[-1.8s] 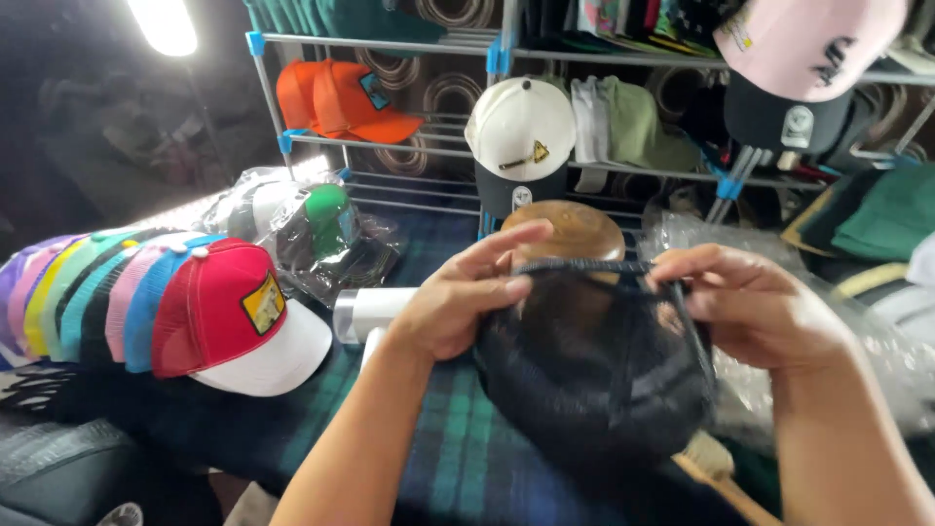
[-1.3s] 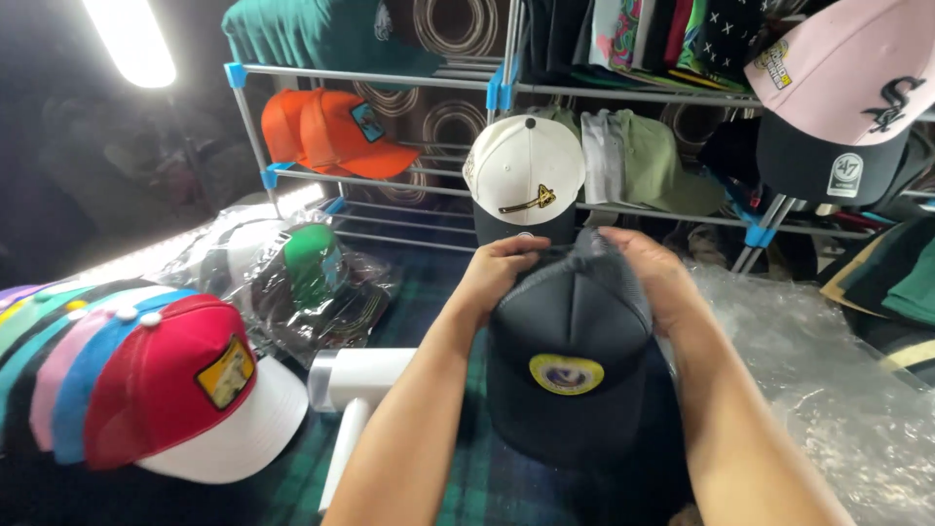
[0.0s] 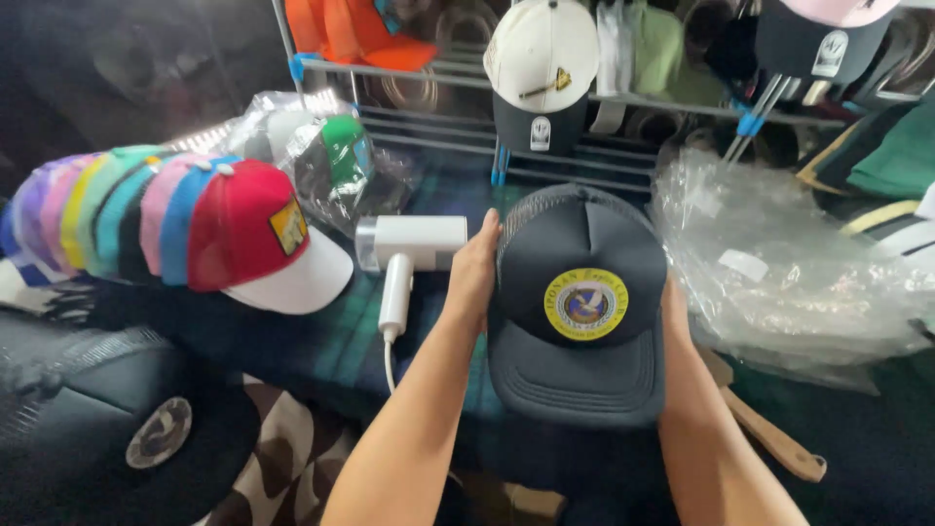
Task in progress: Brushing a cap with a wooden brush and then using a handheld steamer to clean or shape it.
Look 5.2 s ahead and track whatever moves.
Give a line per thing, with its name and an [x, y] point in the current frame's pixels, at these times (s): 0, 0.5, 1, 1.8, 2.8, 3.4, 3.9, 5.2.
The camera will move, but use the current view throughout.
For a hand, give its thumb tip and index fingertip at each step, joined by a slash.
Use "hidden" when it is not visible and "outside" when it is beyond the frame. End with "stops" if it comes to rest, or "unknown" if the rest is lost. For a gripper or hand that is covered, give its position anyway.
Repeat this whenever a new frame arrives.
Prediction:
black mesh cap with yellow round patch: [580, 304] [580, 331] [580, 344] [579, 422] stops
wooden brush: [757, 421] [757, 421] [757, 421] [681, 263] [662, 222] [705, 273] [711, 299] [654, 252]
left hand: [503, 213]/[512, 229] [498, 356]/[481, 315] [499, 363]/[478, 317] [631, 342]/[626, 297] [627, 339]/[628, 293] [625, 338]/[625, 292] [693, 386]/[661, 317] [626, 232]/[639, 220]
right hand: [659, 292]/[647, 277] [629, 371]/[637, 344] [649, 370]/[650, 349] [720, 305]/[702, 265] [678, 225]/[668, 226] [725, 303]/[712, 284] [703, 362]/[723, 340] [587, 337]/[603, 301]

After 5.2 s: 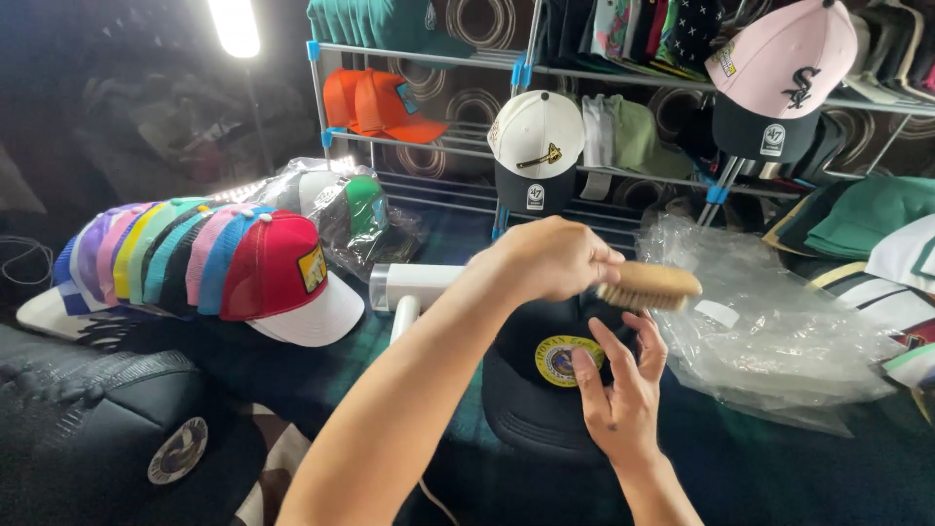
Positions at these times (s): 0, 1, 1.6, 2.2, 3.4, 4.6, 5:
wooden brush: [631, 283] [463, 325] [584, 315] [574, 301] [502, 431] [730, 415] [745, 437]
left hand: [609, 268]/[620, 261] [452, 341]/[457, 341] [563, 345]/[564, 305] [548, 332]/[551, 293] [469, 433]/[518, 413] [486, 410]/[483, 433] [427, 325]/[408, 320]
right hand: [581, 358]/[593, 327] [583, 357]/[594, 326] [598, 358]/[597, 337] [601, 356]/[610, 327] [527, 461]/[521, 444] [757, 466]/[748, 459] [778, 478]/[763, 438]

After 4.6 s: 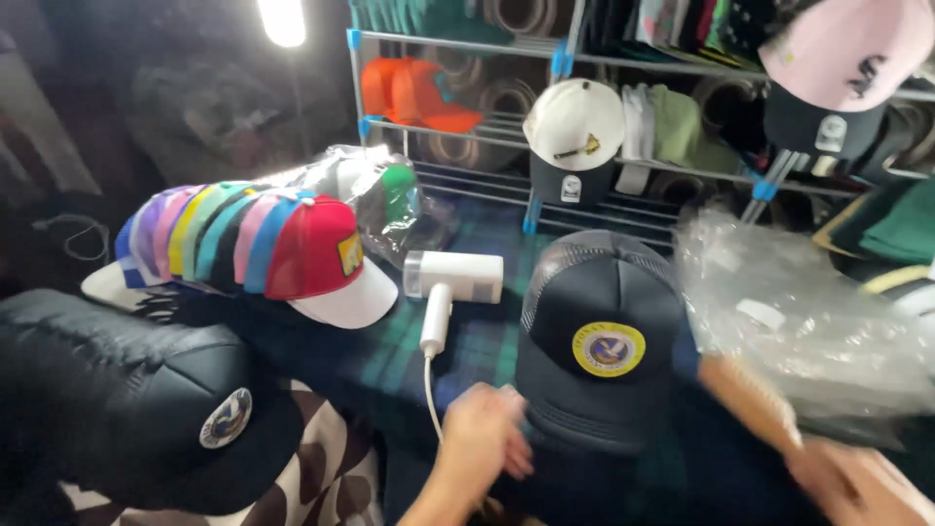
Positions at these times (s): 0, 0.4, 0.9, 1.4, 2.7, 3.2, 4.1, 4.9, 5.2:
wooden brush: [767, 416] [781, 441] [773, 431] stops
white handheld steamer: [450, 283] [454, 278] [543, 152] [672, 186] [661, 180] [534, 180] [539, 180] [617, 173] [578, 172]
left hand: [518, 395]/[514, 418] [459, 312]/[440, 306] [512, 190]/[514, 147] [622, 166]/[644, 158] [610, 162]/[623, 158] [494, 195]/[499, 184] [500, 191]/[496, 191] [568, 169]/[565, 165] [548, 168]/[539, 156]
right hand: [794, 470]/[784, 462] [815, 484]/[801, 443] [649, 335]/[652, 297] [636, 322]/[637, 293] [639, 327]/[641, 295] [635, 331]/[636, 298] [639, 326]/[641, 296] stops

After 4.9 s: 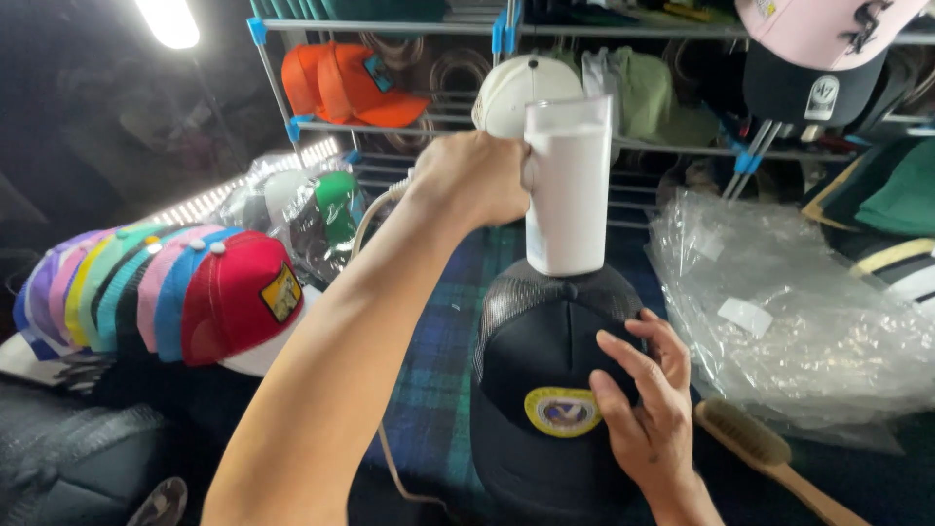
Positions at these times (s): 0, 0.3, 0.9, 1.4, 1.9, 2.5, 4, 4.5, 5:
white handheld steamer: [565, 187] [521, 186] [614, 184] [451, 212] [590, 178] [414, 330] [731, 340] [624, 197] [663, 242]
left hand: [504, 191]/[504, 180] [481, 190]/[475, 169] [554, 178]/[569, 168] [402, 248]/[411, 218] [525, 181]/[530, 175] [393, 387]/[367, 383] [675, 465]/[647, 413] [597, 409]/[557, 354] [594, 407]/[554, 357]
right hand: [602, 376]/[603, 340] [601, 380]/[605, 343] [601, 383]/[607, 343] [601, 383]/[603, 343] [601, 384]/[606, 344] [604, 380]/[612, 335] [722, 446]/[708, 435] [652, 228]/[653, 188] [684, 244]/[692, 279]

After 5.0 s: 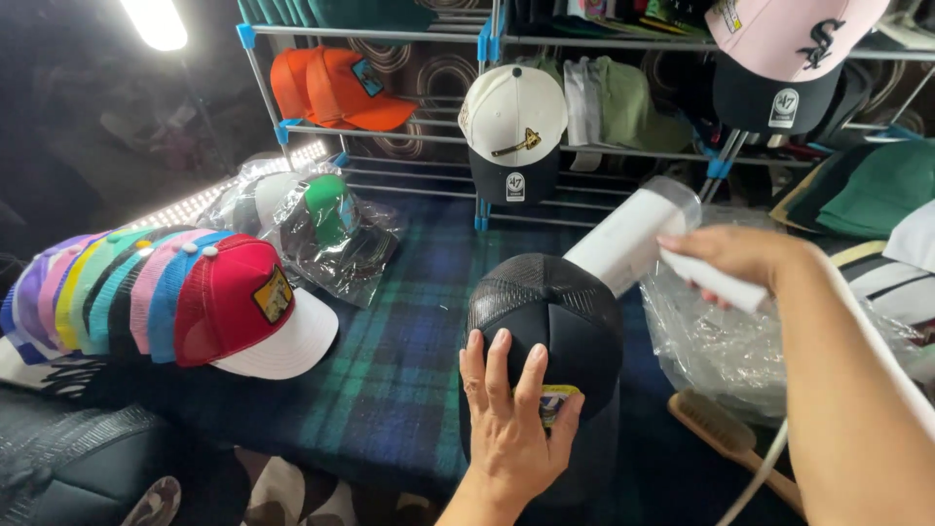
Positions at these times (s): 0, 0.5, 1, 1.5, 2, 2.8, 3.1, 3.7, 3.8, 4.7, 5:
black mesh cap with yellow round patch: [546, 365] [546, 365] [546, 365] [546, 365] [546, 365] [546, 365] [533, 382] [551, 333] [550, 338] [539, 501] [551, 508]
white handheld steamer: [640, 241] [731, 314] [625, 230] [731, 427] [570, 455] [385, 293] [368, 319] stops
left hand: [578, 395]/[541, 350] [577, 399]/[541, 351] [554, 398]/[514, 342] [555, 398]/[514, 344] [536, 519]/[509, 480] [401, 316]/[372, 283] [475, 349]/[460, 315] [487, 284]/[480, 250] [483, 287]/[478, 262] [444, 374]/[442, 385] [441, 386]/[468, 385]
right hand: [660, 242]/[668, 275] [750, 360]/[748, 358] [657, 267]/[667, 228] [764, 470]/[781, 461] unknown

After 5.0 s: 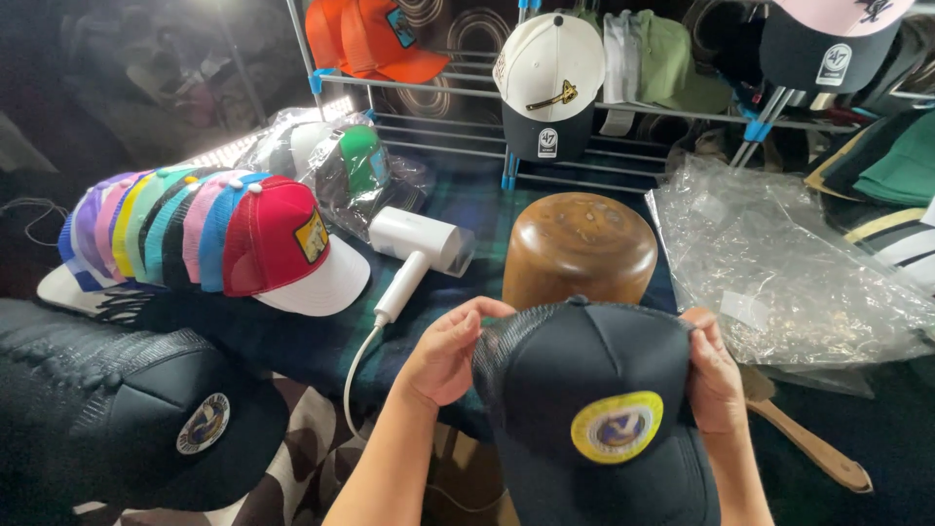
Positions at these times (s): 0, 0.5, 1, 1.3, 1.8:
black mesh cap with yellow round patch: [592, 416] [580, 423] [582, 415] [569, 426] [228, 516]
left hand: [481, 320]/[504, 323] [533, 341]/[547, 351] [542, 308]/[552, 315] [508, 330]/[522, 320] [142, 449]/[140, 427]
right hand: [697, 335]/[691, 342] [667, 345]/[659, 347] [702, 361]/[637, 319] [669, 379]/[646, 353] [357, 480]/[345, 411]

